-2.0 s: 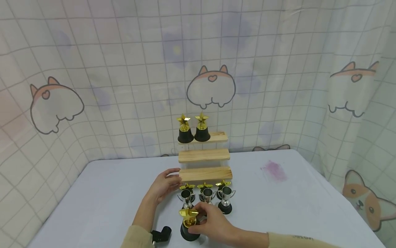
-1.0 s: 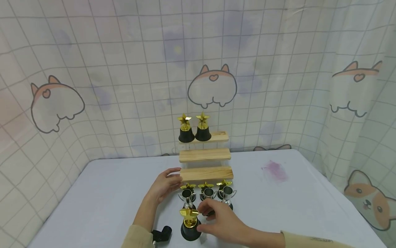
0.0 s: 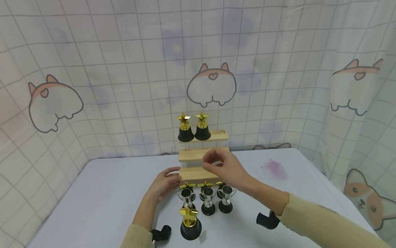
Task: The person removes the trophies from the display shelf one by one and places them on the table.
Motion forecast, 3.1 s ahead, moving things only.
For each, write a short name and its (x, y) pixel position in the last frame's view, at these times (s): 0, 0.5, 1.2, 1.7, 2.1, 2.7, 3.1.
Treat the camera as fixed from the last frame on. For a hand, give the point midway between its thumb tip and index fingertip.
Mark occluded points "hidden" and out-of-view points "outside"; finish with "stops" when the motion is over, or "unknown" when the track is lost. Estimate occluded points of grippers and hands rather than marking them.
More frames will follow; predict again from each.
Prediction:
right hand: (202, 162) (205, 145) (208, 127) (207, 126) (203, 124) stops

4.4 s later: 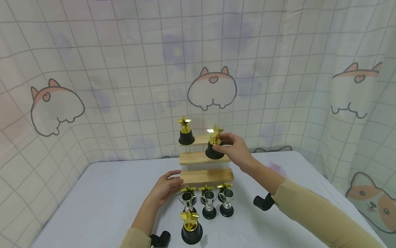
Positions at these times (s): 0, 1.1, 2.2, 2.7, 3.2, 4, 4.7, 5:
gold star trophy with black base: (215, 143) (218, 166) (217, 196) (217, 206) (216, 219) (216, 226) stops
right hand: (214, 141) (217, 163) (216, 190) (215, 200) (215, 212) (216, 219) (213, 219) (215, 216)

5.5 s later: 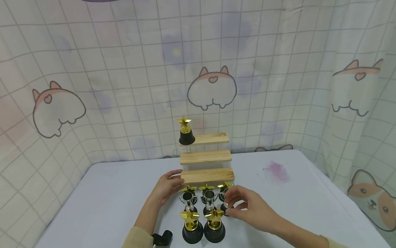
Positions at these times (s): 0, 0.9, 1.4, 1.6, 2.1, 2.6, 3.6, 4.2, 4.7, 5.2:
gold star trophy with black base: (186, 131) (186, 131) (186, 131) (186, 131) (186, 131) (186, 131) (185, 131) (188, 130) (191, 132) (199, 134)
right hand: (224, 200) (216, 151) (202, 138) (198, 135) (192, 130) (188, 130) (186, 130) (188, 130) (192, 130) (199, 133)

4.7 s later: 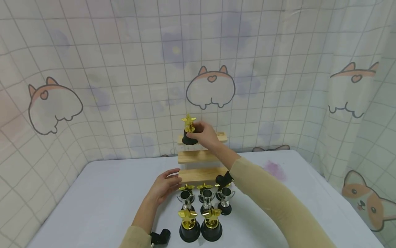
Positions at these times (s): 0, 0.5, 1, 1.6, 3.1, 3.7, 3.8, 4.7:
gold star trophy with black base: (189, 131) (197, 134) (201, 141) (205, 149) (235, 177) (241, 192) (240, 196) (239, 214)
right hand: (190, 129) (197, 132) (201, 139) (204, 148) (233, 173) (239, 187) (238, 191) (235, 208)

